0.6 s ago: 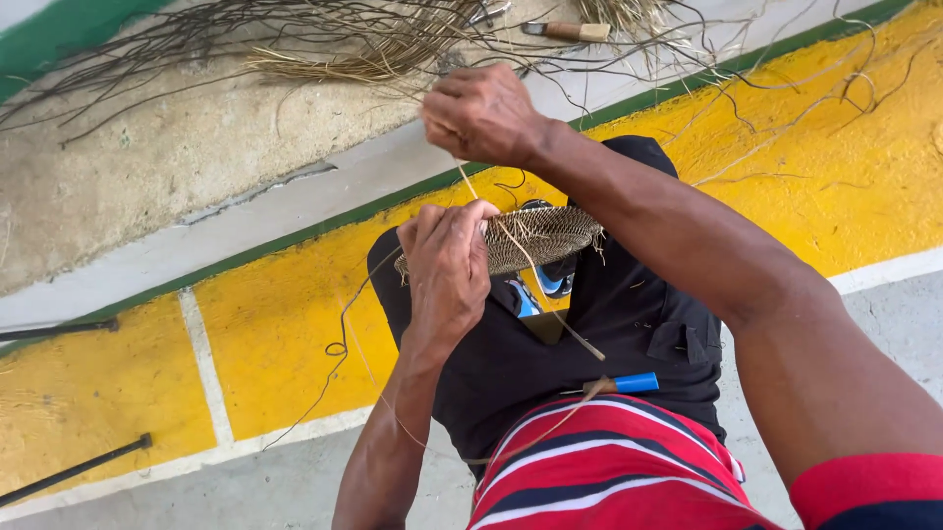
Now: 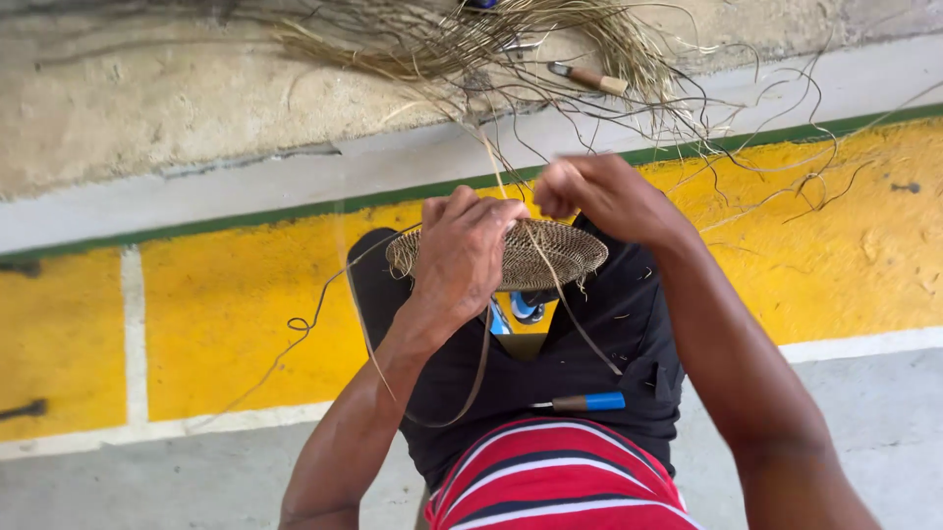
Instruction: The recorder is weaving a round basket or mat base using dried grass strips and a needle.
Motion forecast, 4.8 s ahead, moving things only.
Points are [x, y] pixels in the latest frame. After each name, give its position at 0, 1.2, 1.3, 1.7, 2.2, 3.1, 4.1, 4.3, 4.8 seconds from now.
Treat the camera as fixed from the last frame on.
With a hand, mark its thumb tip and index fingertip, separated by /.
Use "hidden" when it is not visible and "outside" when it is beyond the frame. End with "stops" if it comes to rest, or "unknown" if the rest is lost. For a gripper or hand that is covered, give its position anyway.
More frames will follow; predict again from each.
round woven basket base: [498, 253] [490, 243] [491, 232] [485, 222] [472, 216] [480, 228] stops
long pale grass weaving strip: [495, 169] [503, 157] [502, 138] [577, 94] [502, 90] [495, 122] [503, 102] [503, 97] [528, 140]
left hand: [512, 228]/[525, 211] [512, 222]/[516, 202] [512, 199]/[513, 185] [505, 163]/[514, 152] [514, 159]/[510, 147] [508, 159]/[509, 166] [497, 187]/[518, 156] [494, 190]/[518, 158] [496, 213]/[516, 177]
right hand: [542, 177]/[542, 197] [551, 200]/[543, 196] [532, 160]/[527, 165] outside [588, 79]/[582, 51] [693, 171]/[698, 158] [524, 186]/[532, 178] [527, 194]/[526, 184] [525, 186]/[512, 181]

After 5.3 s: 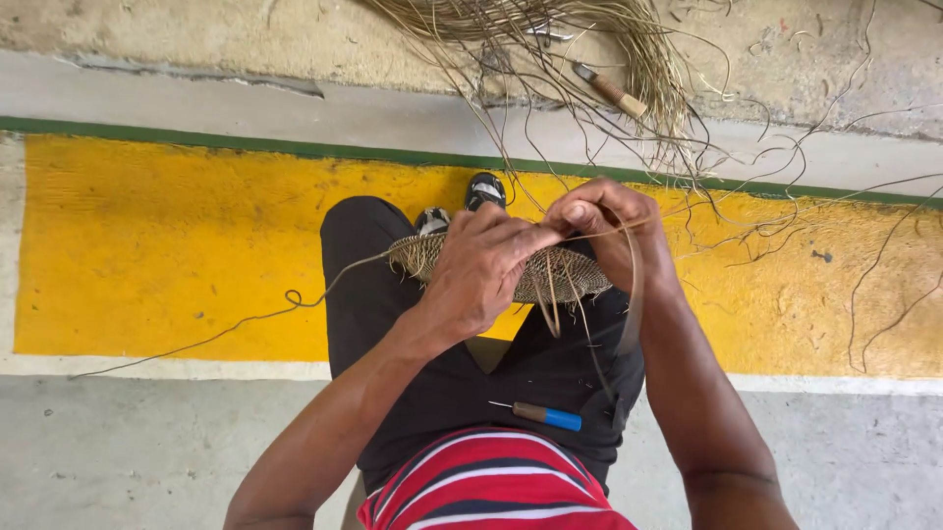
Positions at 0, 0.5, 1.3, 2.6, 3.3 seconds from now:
round woven basket base: [501, 268] [506, 266] [500, 276] [506, 276] [520, 279]
long pale grass weaving strip: [604, 233] [568, 220] [629, 284] [585, 263] [482, 291]
left hand: [529, 262]/[557, 236] [529, 254]/[561, 226] [533, 245]/[536, 221] [536, 252]/[533, 239] [541, 260]/[540, 249]
right hand: [561, 221]/[547, 218] [621, 34]/[615, 35] [577, 264]/[591, 264] [548, 263]/[556, 255] [623, 199]/[614, 193]

